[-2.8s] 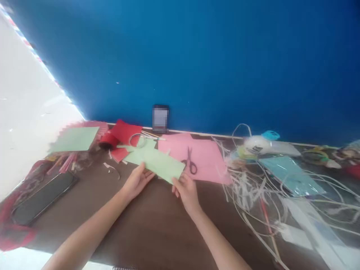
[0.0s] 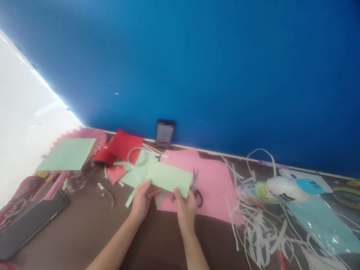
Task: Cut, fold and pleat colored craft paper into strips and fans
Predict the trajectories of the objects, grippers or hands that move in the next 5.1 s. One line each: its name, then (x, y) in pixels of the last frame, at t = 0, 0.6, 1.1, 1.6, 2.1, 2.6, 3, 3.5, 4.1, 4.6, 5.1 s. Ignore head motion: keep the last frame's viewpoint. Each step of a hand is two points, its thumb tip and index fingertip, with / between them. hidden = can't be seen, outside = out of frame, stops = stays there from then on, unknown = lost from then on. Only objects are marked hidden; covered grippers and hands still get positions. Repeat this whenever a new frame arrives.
folded light green paper: (169, 178) (167, 175) (167, 174) (165, 176) (164, 177) (162, 179) (163, 180) (164, 180) (164, 179) (164, 178) (161, 180)
left hand: (152, 180)/(155, 185) (149, 178)/(151, 178) (147, 180)/(147, 178) (152, 188)/(150, 174) (149, 183)/(146, 184) unknown
right hand: (176, 188)/(176, 189) (186, 187)/(189, 185) (181, 194)/(178, 187) (179, 192)/(179, 189) (178, 193)/(180, 191) (176, 191)/(180, 191) (176, 190)/(179, 195) (175, 189)/(178, 193) (176, 188)/(180, 195) (174, 189)/(180, 197) (171, 188)/(176, 187)

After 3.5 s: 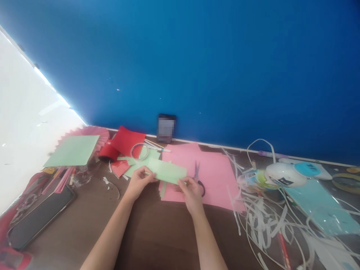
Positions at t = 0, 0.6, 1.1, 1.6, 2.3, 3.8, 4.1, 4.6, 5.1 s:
left hand: (155, 174)/(150, 176) (155, 173)/(151, 175) (159, 173)/(156, 168) (164, 177)/(164, 177) (164, 179)/(163, 178) (164, 177)/(164, 179) (164, 177)/(165, 180) (152, 166)/(160, 171) (147, 164)/(157, 171)
right hand: (179, 180)/(181, 184) (179, 179)/(183, 185) (178, 180)/(183, 187) (174, 179)/(179, 179) (174, 179)/(175, 177) (175, 179)/(171, 182) (174, 179)/(171, 181) (176, 177)/(172, 185) (177, 178)/(172, 184)

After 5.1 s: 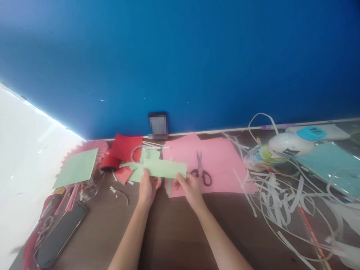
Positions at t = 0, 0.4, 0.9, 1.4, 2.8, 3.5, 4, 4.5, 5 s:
folded light green paper: (165, 169) (166, 168) (166, 167) (164, 169) (162, 176) (158, 172) (124, 162) (117, 169) (119, 178)
narrow light green paper strip: (170, 185) (170, 185) (170, 185) (170, 185) (170, 185) (170, 185) (170, 185) (170, 185) (159, 187)
left hand: (145, 166)/(158, 170) (146, 166)/(158, 169) (150, 166)/(159, 171) (159, 170)/(160, 182) (166, 178)/(162, 175) (161, 174)/(156, 168) (125, 169)/(133, 169) (137, 182)/(134, 175) (152, 185)/(153, 170)
right hand: (177, 173)/(176, 180) (178, 172)/(176, 180) (180, 172)/(179, 182) (177, 173)/(176, 181) (188, 172)/(187, 166) (180, 175)/(180, 165) (195, 173)/(192, 166) (187, 175)/(183, 173) (186, 175)/(180, 175)

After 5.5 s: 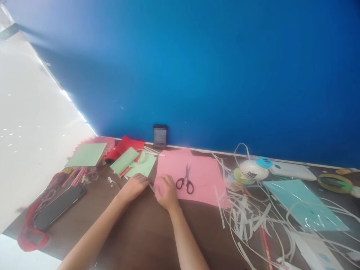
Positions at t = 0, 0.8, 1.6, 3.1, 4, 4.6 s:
thin white tape roll: (141, 157) (141, 157) (142, 157) (159, 170) (163, 171) (171, 174)
narrow light green paper strip: (152, 188) (153, 182) (159, 179) hidden hidden (154, 179)
left hand: (146, 184)/(149, 184) (145, 183)/(145, 187) (143, 159)/(145, 160) (159, 183)/(165, 178) (158, 184)/(162, 181) (145, 175)/(145, 172)
right hand: (159, 184)/(156, 179) (163, 178)/(161, 181) (169, 178)/(170, 171) (165, 179)/(164, 180) (160, 183)/(159, 176) (179, 172)/(179, 172)

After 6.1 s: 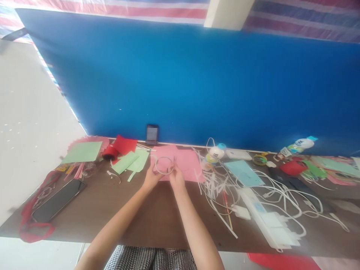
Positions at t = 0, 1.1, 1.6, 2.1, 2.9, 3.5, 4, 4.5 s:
thin white tape roll: (164, 165) (157, 164) (152, 173) (157, 172) (162, 174) (166, 172) (155, 177) (151, 183)
left hand: (166, 173)/(160, 160) (151, 169)/(138, 161) (151, 181)/(145, 168) (148, 178)/(146, 169) (130, 168)/(130, 166) (138, 169)/(137, 166) (137, 166)/(136, 162) (138, 165)/(139, 164)
right hand: (175, 161)/(174, 162) (166, 161)/(168, 162) (160, 168)/(159, 168) (160, 171)/(160, 170) (166, 171)/(168, 169) (160, 170)/(159, 171) (151, 174)/(150, 173) (146, 175)/(144, 171)

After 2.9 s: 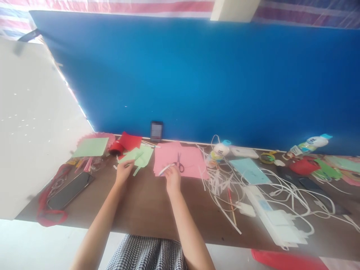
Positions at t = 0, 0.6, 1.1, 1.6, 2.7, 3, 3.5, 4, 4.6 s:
thin white tape roll: (166, 170) (170, 167) (160, 172) (155, 177) (152, 176) (152, 176) (151, 169) (154, 169) (157, 169)
left hand: (135, 163)/(135, 161) (143, 164)/(142, 162) (142, 161)/(141, 158) (143, 160)/(144, 159) (147, 164)/(150, 164) (146, 165)/(148, 165) (138, 158)/(141, 158) (136, 154)/(139, 155) (135, 153)/(137, 155)
right hand: (170, 166)/(172, 164) (164, 166)/(164, 166) (156, 169)/(155, 168) (151, 169)/(149, 166) (148, 163)/(148, 166) (147, 166)/(147, 167) (149, 168)/(146, 166) (152, 169)/(147, 165) (155, 171)/(148, 165)

